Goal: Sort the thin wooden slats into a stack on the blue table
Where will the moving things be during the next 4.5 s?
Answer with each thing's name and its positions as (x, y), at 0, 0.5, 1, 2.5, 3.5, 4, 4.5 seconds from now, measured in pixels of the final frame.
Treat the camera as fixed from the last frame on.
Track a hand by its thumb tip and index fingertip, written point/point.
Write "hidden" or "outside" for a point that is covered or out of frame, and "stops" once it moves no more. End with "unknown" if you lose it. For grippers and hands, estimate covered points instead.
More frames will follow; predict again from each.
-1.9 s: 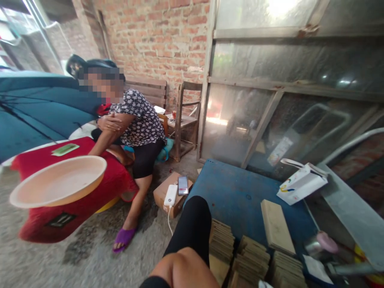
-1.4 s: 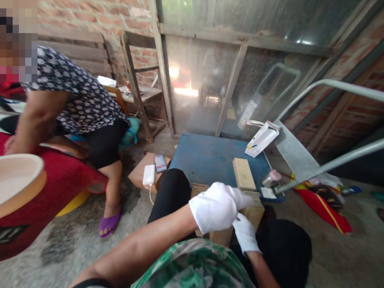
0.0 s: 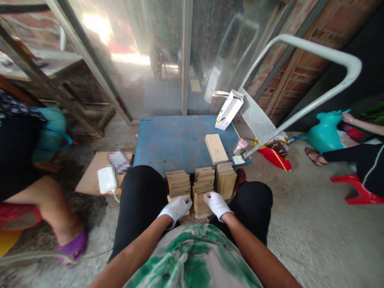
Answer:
thin wooden slat: (228, 185) (228, 185) (227, 184) (230, 188) (234, 185) (234, 165) (220, 150)
left hand: (190, 202)/(190, 209) (192, 201)/(192, 208) (195, 201)/(194, 208) (198, 203)/(197, 209) (216, 189)/(213, 184) (223, 168)/(222, 173) (213, 146)/(211, 150)
right hand: (205, 195)/(204, 199) (220, 190)/(224, 188) (229, 178)/(231, 174) (232, 184)/(234, 182) (237, 178)/(240, 180) (241, 149)/(238, 154) (252, 143)/(246, 148)

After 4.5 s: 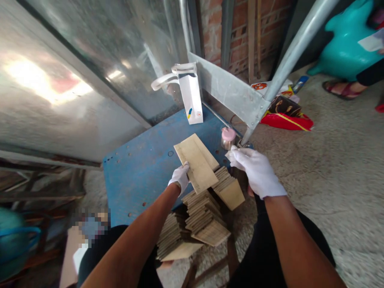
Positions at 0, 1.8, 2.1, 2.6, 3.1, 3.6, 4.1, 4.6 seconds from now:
thin wooden slat: (199, 167) hidden (200, 153) stops
thin wooden slat: (232, 194) (232, 194) (232, 194) (232, 194) (232, 194) (237, 202) (242, 200) (230, 200)
right hand: (232, 149)/(230, 155) (231, 143)/(230, 149) (237, 139)/(235, 145) (239, 138)/(236, 144) (237, 139)/(235, 145) (238, 140)/(236, 146) (241, 140)/(239, 148) (240, 143)/(238, 148)

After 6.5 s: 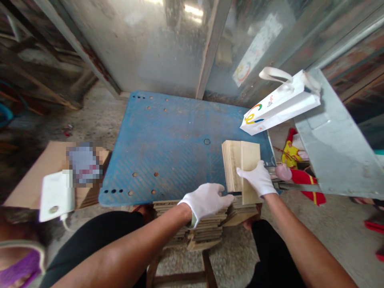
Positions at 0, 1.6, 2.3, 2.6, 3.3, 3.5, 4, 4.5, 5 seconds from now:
thin wooden slat: (251, 170) (237, 160) (238, 166) stops
thin wooden slat: hidden hidden hidden hidden (245, 211) (246, 213) (279, 236) (253, 220) (230, 187)
left hand: (234, 196)/(225, 197) (227, 203)/(219, 201) (227, 204)/(218, 197) (226, 207)/(218, 196) (223, 210)/(215, 199) (223, 211)/(216, 200) (244, 235)/(234, 226) (244, 225)/(242, 222) (238, 199)/(234, 210)
right hand: (237, 170)/(255, 162) (225, 164)/(249, 152) unknown

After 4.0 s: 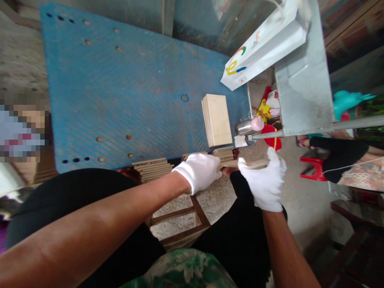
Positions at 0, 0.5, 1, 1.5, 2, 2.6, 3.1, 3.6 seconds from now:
thin wooden slat: (251, 164) (233, 147) (210, 129) (206, 116) (216, 115) (215, 113) (218, 117) (218, 117)
left hand: (222, 173)/(214, 169) (222, 165)/(221, 164) (217, 146)/(213, 157) (214, 139)/(208, 144) (196, 170)/(194, 167) stops
right hand: (241, 159)/(272, 149) (232, 152)/(265, 125) (199, 166)/(221, 142) unknown

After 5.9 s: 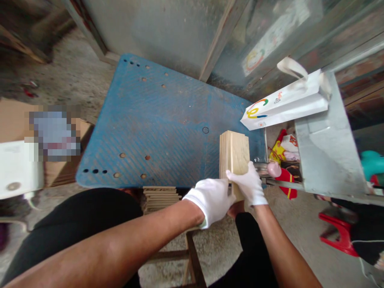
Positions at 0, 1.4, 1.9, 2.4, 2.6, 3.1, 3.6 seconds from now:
thin wooden slat: hidden hidden (233, 198) (241, 203) (257, 210) (266, 213) (252, 190)

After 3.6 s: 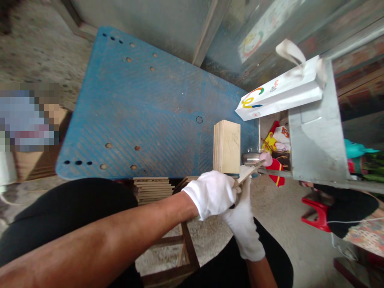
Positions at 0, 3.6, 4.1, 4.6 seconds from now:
thin wooden slat: (244, 178) (233, 146) stops
thin wooden slat: hidden (262, 200) (244, 173) (240, 150)
left hand: (238, 191)/(229, 197) (234, 207)/(231, 208) (240, 187)/(230, 198) (237, 174)/(231, 173)
right hand: (217, 197)/(245, 175) (250, 199)/(287, 176) unknown

